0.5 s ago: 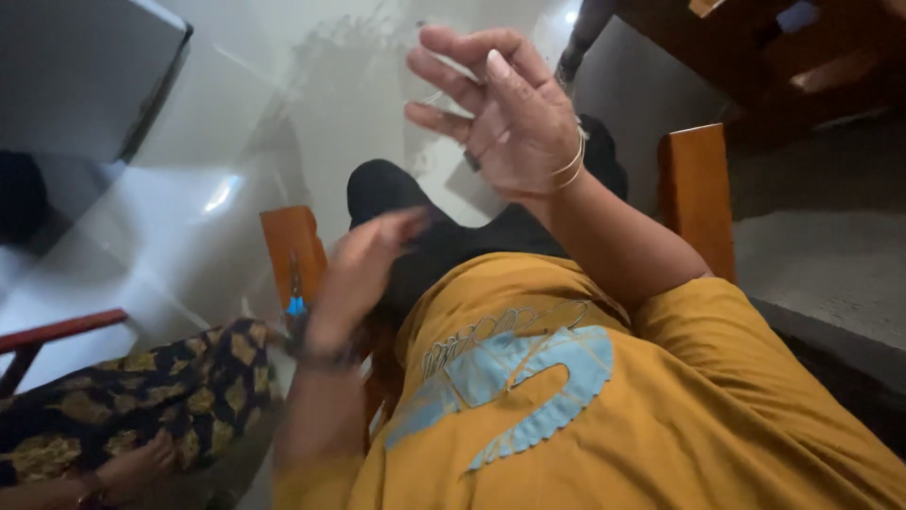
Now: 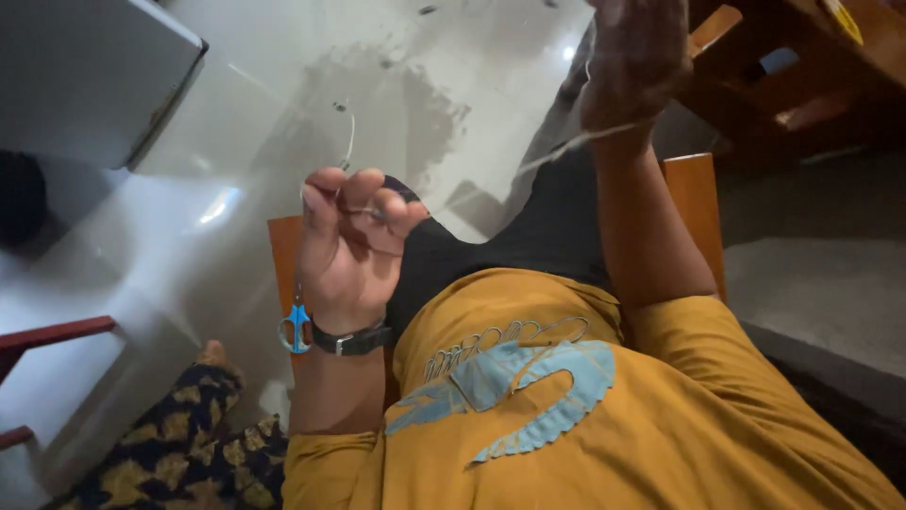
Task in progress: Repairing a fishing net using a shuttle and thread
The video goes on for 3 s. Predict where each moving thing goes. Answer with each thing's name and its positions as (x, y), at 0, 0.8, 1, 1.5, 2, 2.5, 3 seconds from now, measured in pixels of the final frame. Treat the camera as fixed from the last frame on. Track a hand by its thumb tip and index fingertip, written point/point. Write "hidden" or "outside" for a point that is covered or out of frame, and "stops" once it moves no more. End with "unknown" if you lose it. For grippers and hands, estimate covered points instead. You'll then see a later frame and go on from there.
fishing net with white cord and sinkers: (527, 167) (487, 202) (487, 206) (526, 207) (594, 180) (614, 172) (571, 222)
green netting shuttle: hidden hidden hidden hidden hidden (508, 202) (475, 267)
left hand: (308, 196)/(337, 180) (304, 234)/(323, 203) (321, 234)/(336, 200) (383, 206)/(409, 181) (414, 490)/(506, 494) (470, 163)/(495, 186) (431, 239)/(458, 267)
right hand: (618, 3)/outside (600, 23)/outside (599, 61)/(564, 72) (673, 69)/(493, 95) (725, 73)/(533, 61) (737, 35)/(549, 45) (623, 87)/(553, 60)

